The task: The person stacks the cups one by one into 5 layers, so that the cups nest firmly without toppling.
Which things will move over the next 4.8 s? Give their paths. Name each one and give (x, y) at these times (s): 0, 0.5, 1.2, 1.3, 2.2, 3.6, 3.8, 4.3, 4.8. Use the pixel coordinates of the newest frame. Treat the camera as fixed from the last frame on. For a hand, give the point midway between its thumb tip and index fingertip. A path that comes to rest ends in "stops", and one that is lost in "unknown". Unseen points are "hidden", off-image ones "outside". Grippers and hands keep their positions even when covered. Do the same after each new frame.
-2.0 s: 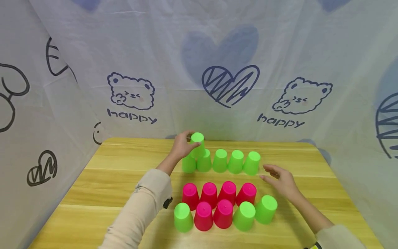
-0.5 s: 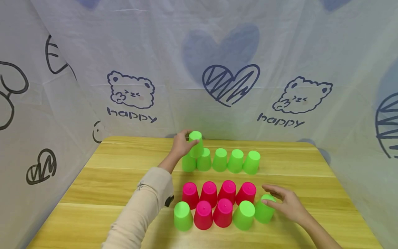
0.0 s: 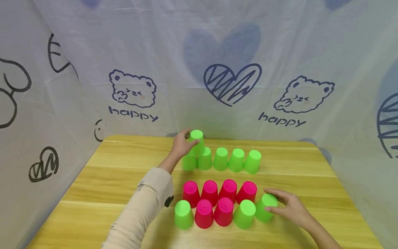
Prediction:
green plastic cup: (266, 207) (266, 208) (267, 207) (267, 207) (271, 200) (266, 163) (263, 158) (257, 152) (254, 148)
left hand: (194, 134) (179, 142) (171, 156) (170, 158) (174, 180) (181, 201) (181, 202) stops
right hand: (260, 195) (263, 196) (264, 197) (265, 197) (268, 190) (266, 157) (263, 151) (257, 145) (254, 141)

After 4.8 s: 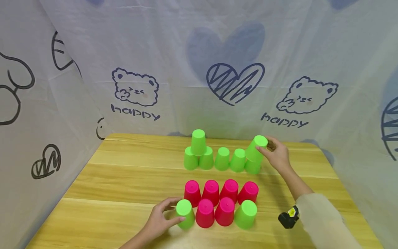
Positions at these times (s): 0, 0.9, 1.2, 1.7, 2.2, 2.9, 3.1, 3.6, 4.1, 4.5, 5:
green plastic cup: (185, 214) (185, 214) (184, 214) (180, 209) (175, 201) (172, 191) (171, 188) (173, 181) (175, 175) (182, 170) (192, 167)
left hand: (184, 203) (185, 205) (185, 205) (180, 200) (174, 194) (171, 184) (171, 182) (172, 176) (175, 169) (181, 164) (191, 161)
right hand: (256, 141) (252, 139) (252, 139) (251, 138) (257, 136) (263, 147) (262, 152) (260, 163) (258, 178) (253, 192) (250, 200)

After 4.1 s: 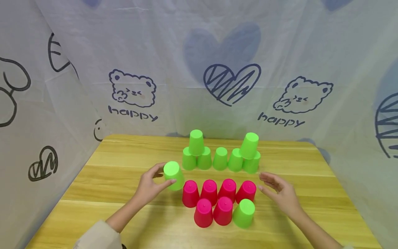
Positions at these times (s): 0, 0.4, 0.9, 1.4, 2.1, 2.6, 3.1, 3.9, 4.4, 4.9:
green plastic cup: (173, 176) (181, 170) (190, 167) (200, 162) (204, 158) (206, 158) (208, 157) (211, 150) (212, 149) (213, 148)
green plastic cup: (244, 213) (244, 213) (244, 213) (244, 213) (244, 214) (251, 209) (252, 195) (241, 166) (235, 159) (233, 153)
left hand: (174, 170) (180, 165) (189, 161) (199, 158) (202, 153) (205, 154) (208, 152) (210, 145) stops
right hand: (255, 178) (251, 191) (248, 199) (244, 203) (243, 205) (250, 198) (252, 184) (242, 159) (236, 152) (232, 146)

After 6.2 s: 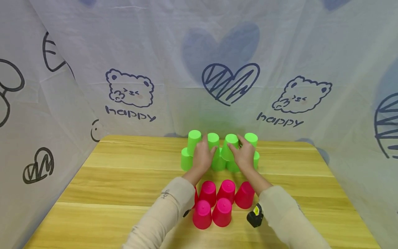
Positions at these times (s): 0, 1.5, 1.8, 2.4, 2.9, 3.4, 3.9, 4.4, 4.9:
left hand: (210, 139) (208, 136) (207, 136) (201, 150) (197, 162) (192, 173) (191, 181) (191, 184) (191, 187)
right hand: (230, 138) (233, 135) (235, 139) (235, 152) (235, 162) (238, 171) (240, 179) (242, 184) (243, 186)

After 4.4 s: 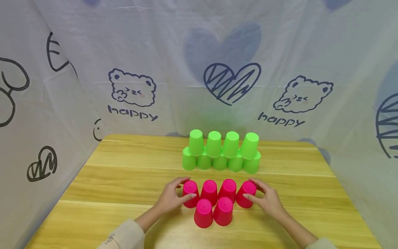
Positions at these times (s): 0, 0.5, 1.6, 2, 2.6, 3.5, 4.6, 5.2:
pink plastic cup: (190, 194) (190, 194) (188, 193) (187, 189) (187, 180) (193, 164) (196, 147) (195, 137)
pink plastic cup: (246, 194) (246, 194) (248, 191) (249, 186) (249, 175) (242, 161) (236, 147) (235, 139)
left hand: (192, 183) (193, 186) (190, 185) (188, 181) (189, 173) (193, 159) (196, 141) (195, 132)
right hand: (243, 183) (244, 185) (246, 182) (248, 177) (246, 167) (240, 154) (235, 141) (234, 131)

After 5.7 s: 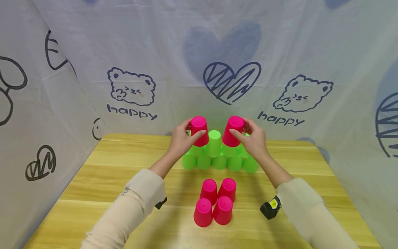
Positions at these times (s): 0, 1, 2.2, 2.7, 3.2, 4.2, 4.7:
pink plastic cup: (200, 131) (203, 124) stops
pink plastic cup: (233, 131) (227, 125) stops
left hand: (199, 125) (203, 119) (204, 116) (204, 116) (197, 117) (185, 139) (184, 154)
right hand: (232, 124) (225, 118) (224, 117) (224, 118) (232, 119) (240, 140) (239, 152)

